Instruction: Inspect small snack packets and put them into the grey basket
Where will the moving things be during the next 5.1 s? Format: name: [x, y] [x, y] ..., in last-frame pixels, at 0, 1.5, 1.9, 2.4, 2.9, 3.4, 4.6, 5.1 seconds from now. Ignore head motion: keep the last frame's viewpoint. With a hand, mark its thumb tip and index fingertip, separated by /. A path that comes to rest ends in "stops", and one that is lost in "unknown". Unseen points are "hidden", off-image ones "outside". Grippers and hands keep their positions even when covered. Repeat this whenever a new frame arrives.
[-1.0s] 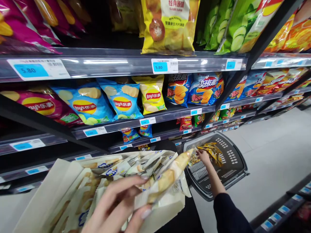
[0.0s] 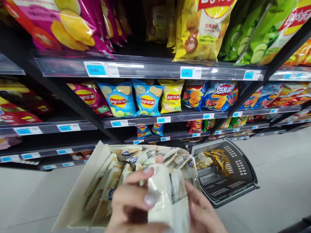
small cream snack packet: [168, 197] [192, 179] [195, 181] [190, 179] [193, 180] [194, 178] [193, 177] [201, 175]
left hand: [164, 212]/[170, 226] [175, 179]/[172, 184] [183, 180]/[172, 183] [185, 182]/[187, 172] [182, 173]/[190, 170] [184, 174]/[186, 171] [180, 182]/[181, 172] [171, 171]/[176, 174]
right hand: [193, 208]/[175, 184] [205, 183]/[213, 192] [212, 188]/[222, 198] [202, 183]/[201, 172] [215, 176]/[210, 172] [217, 175]/[216, 176] [216, 172]/[216, 174] [221, 177]/[217, 176]

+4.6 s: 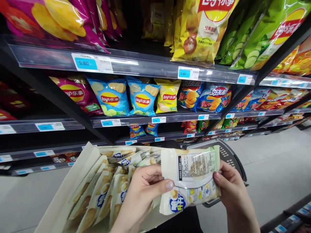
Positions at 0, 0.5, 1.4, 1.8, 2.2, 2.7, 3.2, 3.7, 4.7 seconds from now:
small cream snack packet: [190, 179] [198, 177] [190, 176] [191, 177] [189, 177] [188, 179] [195, 176] [188, 187] [190, 177]
left hand: [178, 184]/[179, 174] [168, 173]/[174, 177] [171, 173]/[157, 168] [171, 171]/[162, 169] [171, 169]/[171, 172] [173, 170]/[172, 164] [169, 175]/[166, 181] [170, 181]/[163, 175] [169, 170]/[166, 159]
right hand: [213, 173]/[212, 175] [217, 178]/[213, 177] [215, 180]/[223, 166] [213, 178]/[215, 171] [211, 174]/[211, 169] [210, 175]/[210, 171] [213, 179]/[214, 177] [221, 191]/[222, 191] [208, 178]/[205, 171]

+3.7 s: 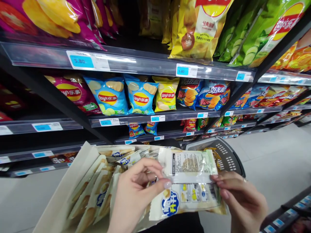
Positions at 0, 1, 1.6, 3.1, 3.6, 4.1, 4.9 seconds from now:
small cream snack packet: [187, 183] [189, 174] [204, 159] hidden hidden hidden hidden
small cream snack packet: hidden hidden hidden [156, 155] [138, 159] [152, 162] [186, 178]
left hand: [170, 178]/[162, 172] [168, 168]/[165, 157] [149, 170]/[148, 164] [144, 166]/[149, 159] [122, 161]/[134, 155] [131, 182]/[145, 166] [171, 182]/[174, 166]
right hand: [219, 187]/[221, 186] [207, 174]/[205, 168] [209, 160]/[209, 161] unknown

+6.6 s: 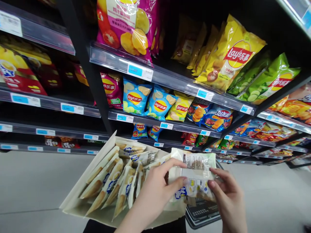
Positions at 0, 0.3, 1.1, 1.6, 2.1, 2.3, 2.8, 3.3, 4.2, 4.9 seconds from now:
small cream snack packet: [193, 177] [191, 178] [192, 182] [192, 180] [190, 171] [192, 168] [182, 172] [183, 184] [182, 184] [182, 182]
left hand: [186, 178]/[187, 171] [184, 178]/[187, 181] [192, 182]/[194, 182] [190, 183]/[193, 185] [183, 168]/[172, 153] [179, 162]/[178, 152] [172, 160]/[172, 156] [171, 161]/[173, 159] [170, 160]/[171, 162] [170, 160]/[172, 161]
right hand: [208, 182]/[210, 172] [204, 180]/[211, 185] [206, 185]/[206, 187] [212, 185]/[210, 191] [201, 177]/[211, 182] [209, 173]/[217, 166] [197, 185]/[195, 175] [190, 201]/[189, 193] [190, 200]/[191, 194] [191, 199]/[193, 193]

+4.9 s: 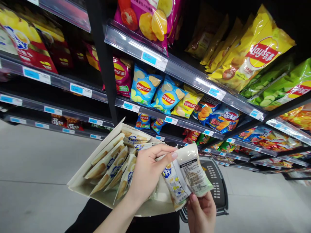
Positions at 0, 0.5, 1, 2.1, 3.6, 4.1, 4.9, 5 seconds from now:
small cream snack packet: [186, 176] [202, 192] [199, 181] [201, 188] hidden [189, 170] stops
small cream snack packet: hidden hidden hidden hidden [154, 146] [162, 147] [203, 173] [201, 173]
left hand: [178, 153]/[179, 154] [178, 156]/[185, 166] [184, 167]/[183, 161] [181, 176]/[194, 184] [156, 166]/[153, 158] [166, 164]/[168, 169] [194, 181]/[196, 153] [191, 179]/[196, 157]
right hand: [192, 194]/[194, 188] [219, 208]/[218, 203] [219, 190]/[228, 189] [242, 208]/[230, 202] unknown

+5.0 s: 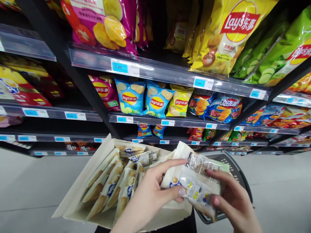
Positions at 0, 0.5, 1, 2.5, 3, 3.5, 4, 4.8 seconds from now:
small cream snack packet: [195, 179] [193, 176] [197, 161] [194, 148] [194, 149] [189, 159] [196, 151] [212, 143]
left hand: [184, 189]/[187, 162] [183, 175]/[175, 177] [192, 161]/[188, 160] [185, 148]/[191, 150] [193, 146]/[199, 139] [190, 146]/[196, 140] [192, 140]/[198, 134] [213, 150]/[230, 138]
right hand: [212, 194]/[210, 173] [208, 192]/[211, 178] [214, 165]/[217, 170] [203, 159]/[203, 162] [209, 158]/[209, 161] [206, 170]/[209, 171] [218, 160]/[218, 161] [227, 154]/[221, 155]

